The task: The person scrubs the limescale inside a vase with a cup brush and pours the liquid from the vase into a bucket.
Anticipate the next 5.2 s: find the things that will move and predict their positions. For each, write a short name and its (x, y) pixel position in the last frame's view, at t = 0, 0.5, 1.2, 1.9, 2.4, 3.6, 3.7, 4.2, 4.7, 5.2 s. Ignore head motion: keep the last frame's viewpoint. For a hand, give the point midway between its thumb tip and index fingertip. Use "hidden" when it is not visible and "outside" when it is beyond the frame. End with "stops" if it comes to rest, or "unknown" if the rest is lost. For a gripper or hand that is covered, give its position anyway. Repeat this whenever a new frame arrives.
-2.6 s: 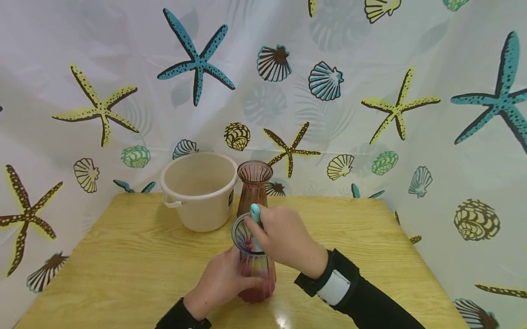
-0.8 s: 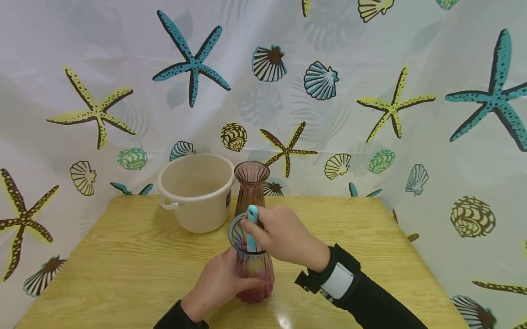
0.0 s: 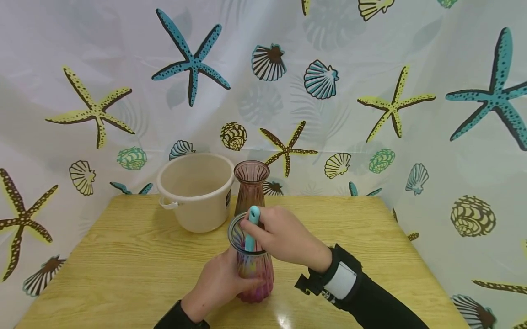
right hand: (253, 225) (251, 229) (247, 236) (247, 230) (256, 226) (255, 227) (256, 226) (257, 222) (257, 220) (255, 219)

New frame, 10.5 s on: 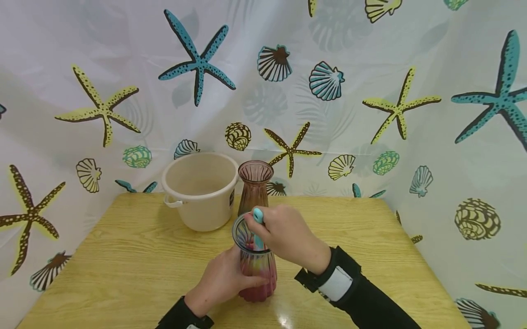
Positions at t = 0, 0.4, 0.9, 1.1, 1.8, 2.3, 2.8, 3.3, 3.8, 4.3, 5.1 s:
blue and pink glass vase: (256, 262) (257, 262) (256, 262) (257, 262) (257, 263) (257, 262) (256, 262) (256, 262) (259, 261) (261, 257) (263, 254)
cup brush with turquoise handle: (259, 249) (261, 250) (254, 249) (254, 249) (261, 248) (253, 249) (257, 248) (262, 248) (265, 249) (269, 245) (280, 238)
right hand: (259, 221) (264, 221) (260, 220) (261, 219) (264, 217) (258, 220) (260, 217) (267, 217) (267, 218) (279, 216) (303, 209)

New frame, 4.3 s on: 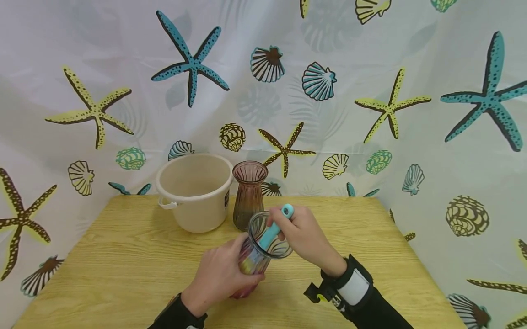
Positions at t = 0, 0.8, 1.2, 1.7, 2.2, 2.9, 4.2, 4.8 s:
cup brush with turquoise handle: (263, 245) (273, 237) (285, 229) (268, 248) (270, 244) (277, 240) (277, 239) (266, 246)
right hand: (272, 216) (296, 208) (312, 199) (283, 220) (289, 214) (297, 212) (293, 216) (276, 226)

